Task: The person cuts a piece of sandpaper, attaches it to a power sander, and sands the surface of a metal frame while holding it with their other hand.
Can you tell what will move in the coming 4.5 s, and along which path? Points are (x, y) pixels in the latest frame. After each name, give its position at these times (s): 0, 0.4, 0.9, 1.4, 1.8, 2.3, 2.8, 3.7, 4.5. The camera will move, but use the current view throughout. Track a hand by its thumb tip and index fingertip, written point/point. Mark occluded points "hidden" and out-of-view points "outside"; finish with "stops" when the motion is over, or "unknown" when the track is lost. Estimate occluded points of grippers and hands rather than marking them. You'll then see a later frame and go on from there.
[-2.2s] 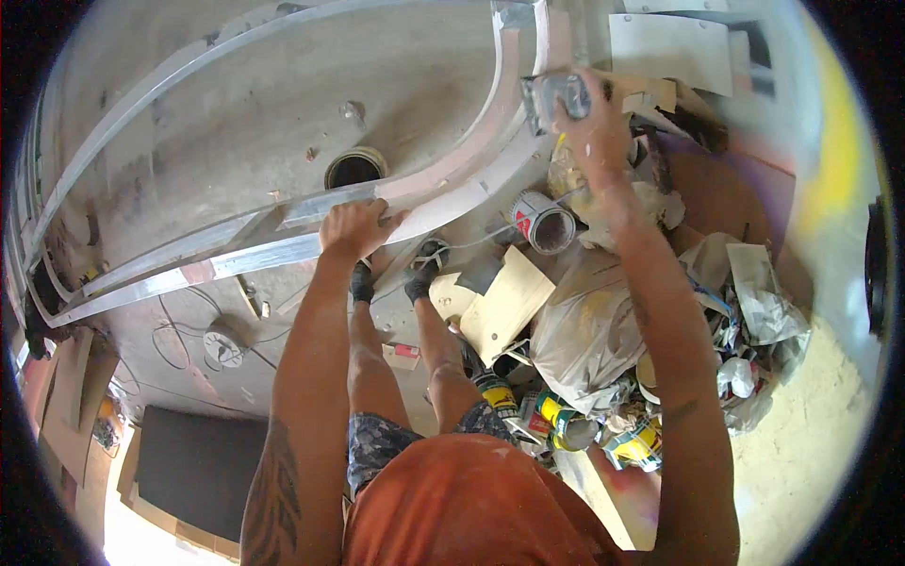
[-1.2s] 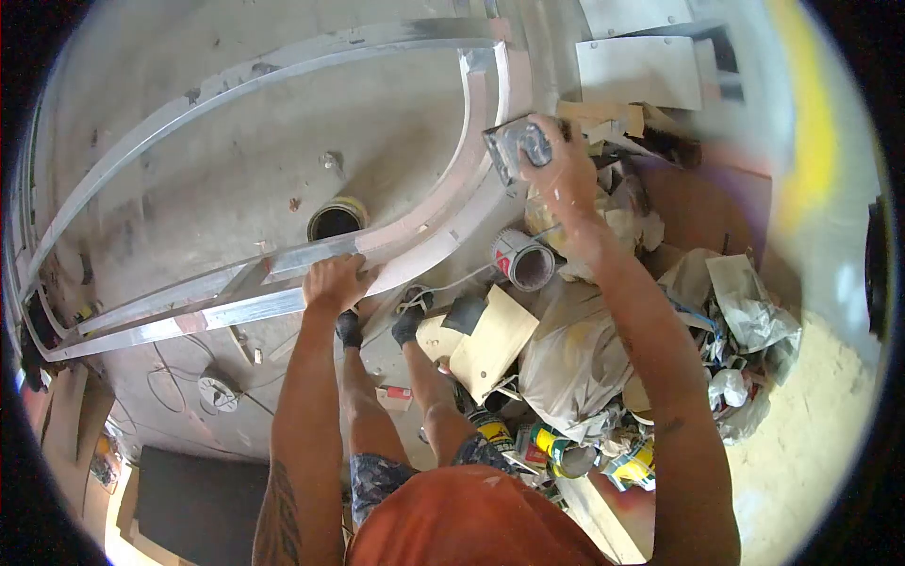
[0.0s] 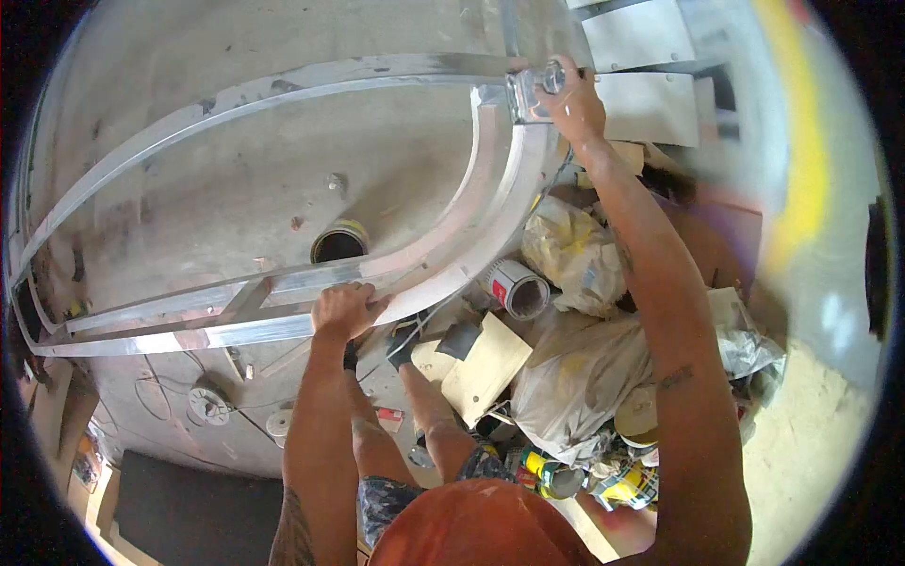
gray power sander: (537, 93) (539, 112) (540, 121) (540, 123) (539, 120) (536, 115) (534, 122) (545, 121) (536, 119)
right hand: (542, 87)/(562, 59) (548, 113)/(553, 79) (554, 124)/(549, 86) (554, 132)/(543, 94) (555, 129)/(543, 91) (555, 125)/(542, 85) (550, 127)/(543, 89) (560, 129)/(556, 87) (557, 128)/(539, 88)

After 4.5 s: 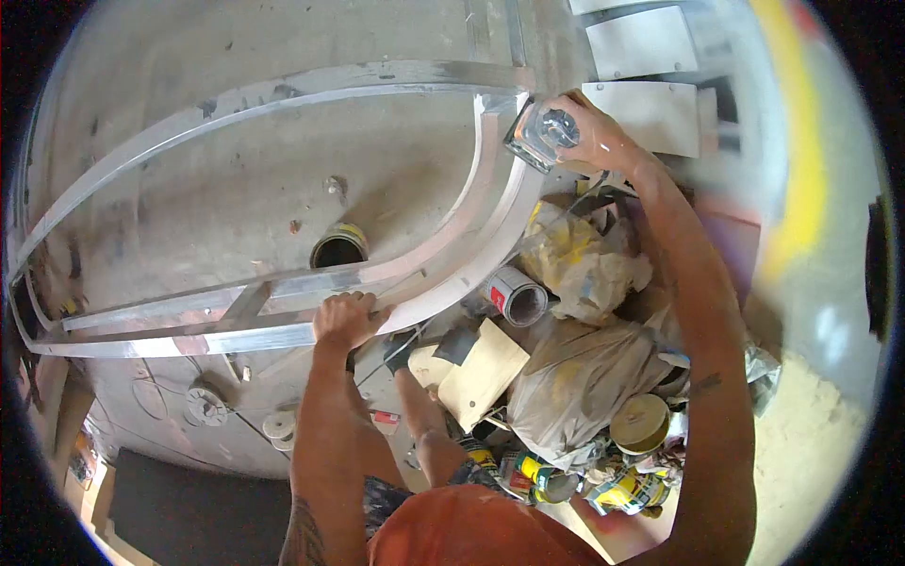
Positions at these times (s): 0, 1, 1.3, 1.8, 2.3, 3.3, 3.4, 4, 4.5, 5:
gray power sander: (542, 133) (541, 128) (547, 161) (542, 149) (549, 169) (556, 153) (553, 160) (546, 185) (559, 111) (556, 149)
right hand: (562, 143)/(546, 102) (555, 137)/(550, 97) (562, 171)/(556, 129) (550, 153)/(563, 115) (553, 180)/(565, 140) (557, 148)/(587, 116) (555, 157)/(585, 125) (549, 186)/(584, 152) (559, 105)/(591, 78) (557, 148)/(590, 116)

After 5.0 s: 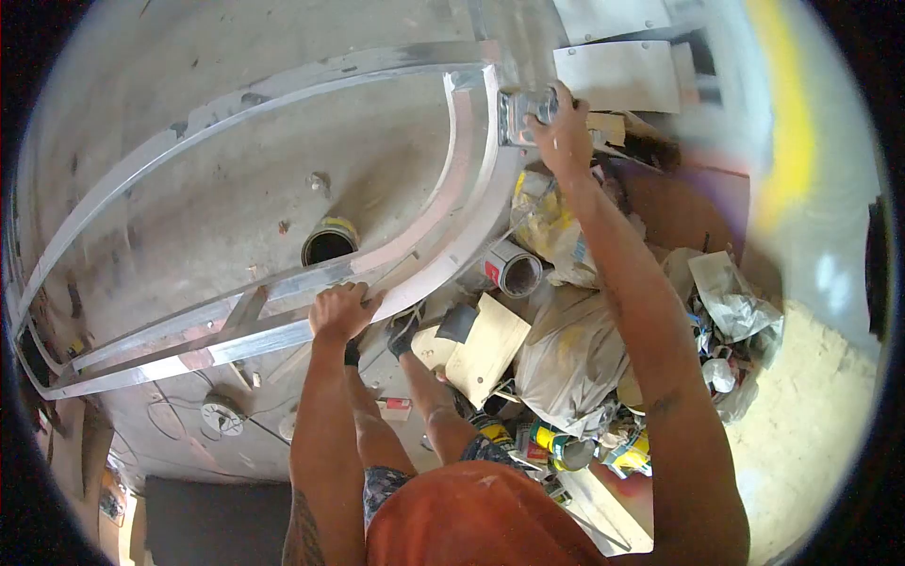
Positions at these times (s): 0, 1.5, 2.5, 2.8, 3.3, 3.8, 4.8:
gray power sander: (527, 116) (506, 179) (499, 193) (471, 245) (487, 216) (446, 256) (501, 206)
left hand: (380, 292)/(363, 293) (382, 290)/(361, 290) (387, 304)/(363, 289) (386, 299)/(363, 289) (369, 285)/(360, 287) (367, 285)/(360, 285) (384, 318)/(383, 279)
right hand: (528, 116)/(558, 80) (507, 185)/(534, 146) (500, 196)/(530, 159) (473, 252)/(494, 214) (487, 220)/(516, 184) (448, 263)/(470, 226) (503, 211)/(527, 172)

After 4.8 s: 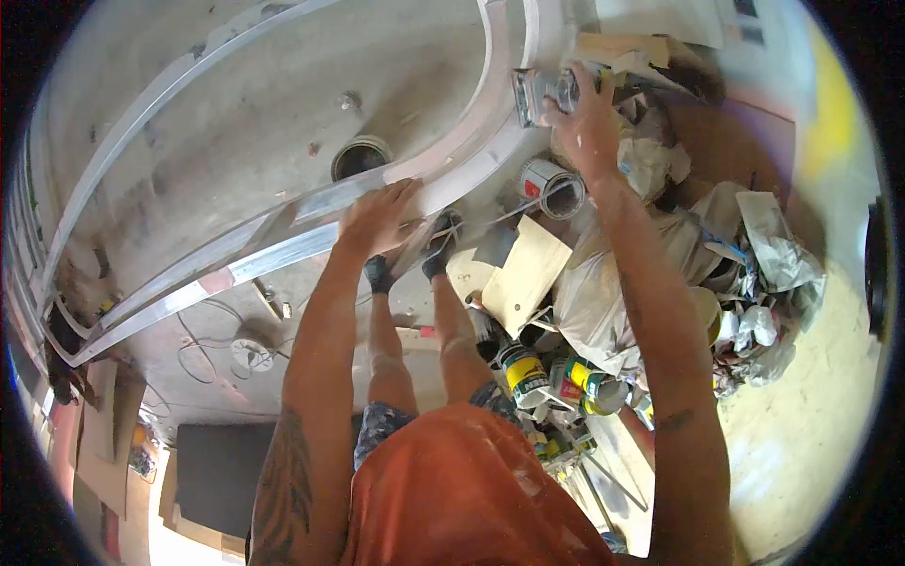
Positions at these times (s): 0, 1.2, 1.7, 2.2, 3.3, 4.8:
gray power sander: (544, 96) (517, 136) (561, 33) outside (466, 121) (540, 0)
left hand: (418, 220)/(417, 178) (420, 221)/(404, 183) (411, 220)/(395, 189) (337, 221)/(296, 208) (346, 234)/(300, 205) (345, 237)/(301, 210)
right hand: (547, 102)/(571, 62) (524, 147)/(533, 102) (561, 32)/outside outside (457, 122)/(418, 91) outside

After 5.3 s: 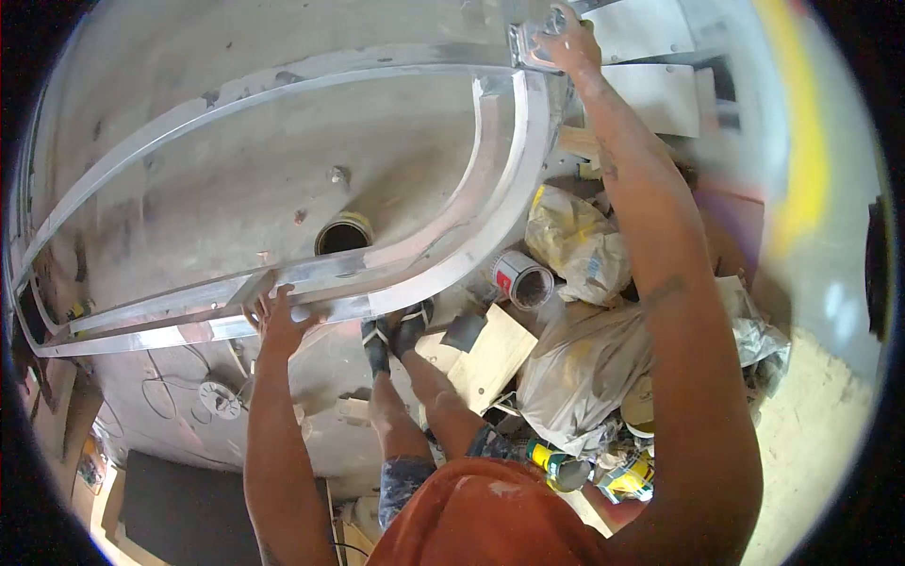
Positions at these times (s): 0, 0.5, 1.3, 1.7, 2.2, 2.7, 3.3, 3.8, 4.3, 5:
gray power sander: (537, 41) (532, 43) (540, 40) (532, 36) (532, 33) (534, 33) (530, 46) (540, 58) (545, 53) (544, 66)
left hand: (323, 316)/(287, 282) (321, 319)/(286, 285) (406, 292)/(382, 272) (414, 291)/(385, 277) (412, 291)/(382, 273) (412, 290)/(384, 273) (369, 256)/(369, 271) stops
right hand: (535, 35)/(555, 4) (532, 36)/(548, 3) (543, 40)/(551, 5) (536, 38)/(545, 3) (528, 31)/outside (537, 32)/outside (536, 42)/(546, 7) (543, 57)/(550, 20) (546, 52)/(556, 17) (563, 75)/(546, 39)

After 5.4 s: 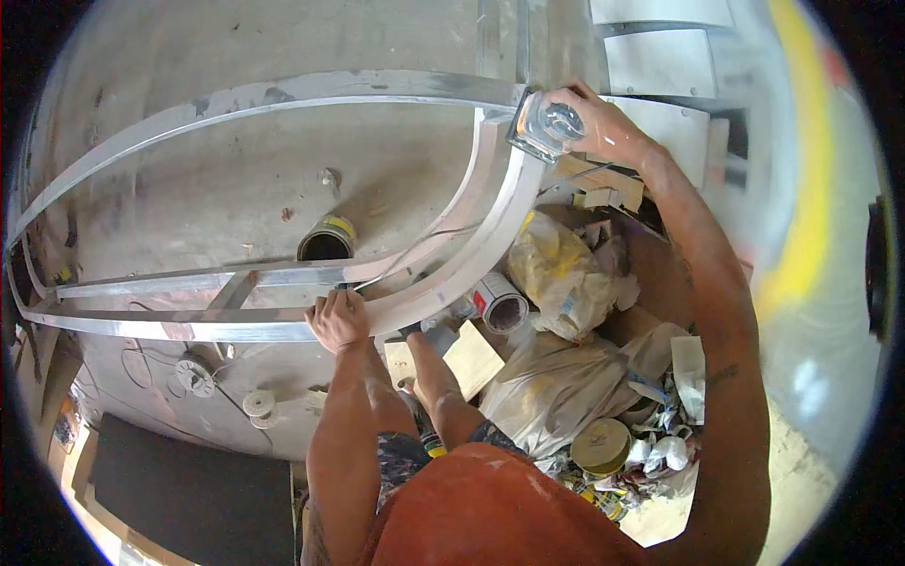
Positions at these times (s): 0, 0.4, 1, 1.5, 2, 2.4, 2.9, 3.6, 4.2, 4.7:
gray power sander: (544, 125) (554, 125) (553, 120) (552, 122) (552, 143) (534, 112) (537, 99) (519, 280) (466, 204) (394, 266)
left hand: (348, 287)/(348, 298) (347, 288)/(347, 299) (346, 287)/(346, 297) (345, 287)/(346, 297) (347, 289)/(347, 297) (347, 289)/(348, 298) (348, 290)/(349, 298) (349, 290)/(347, 299) (352, 294)/(350, 305) (301, 333)/(290, 306)
right hand: (568, 140)/(547, 94) (580, 135)/(559, 97) (581, 131)/(555, 89) (577, 135)/(547, 91) (575, 161)/(558, 115) (558, 128)/(549, 81) (556, 113)/(553, 65) (520, 279)/(548, 265) (459, 210)/(469, 189) (392, 275)/(396, 255)

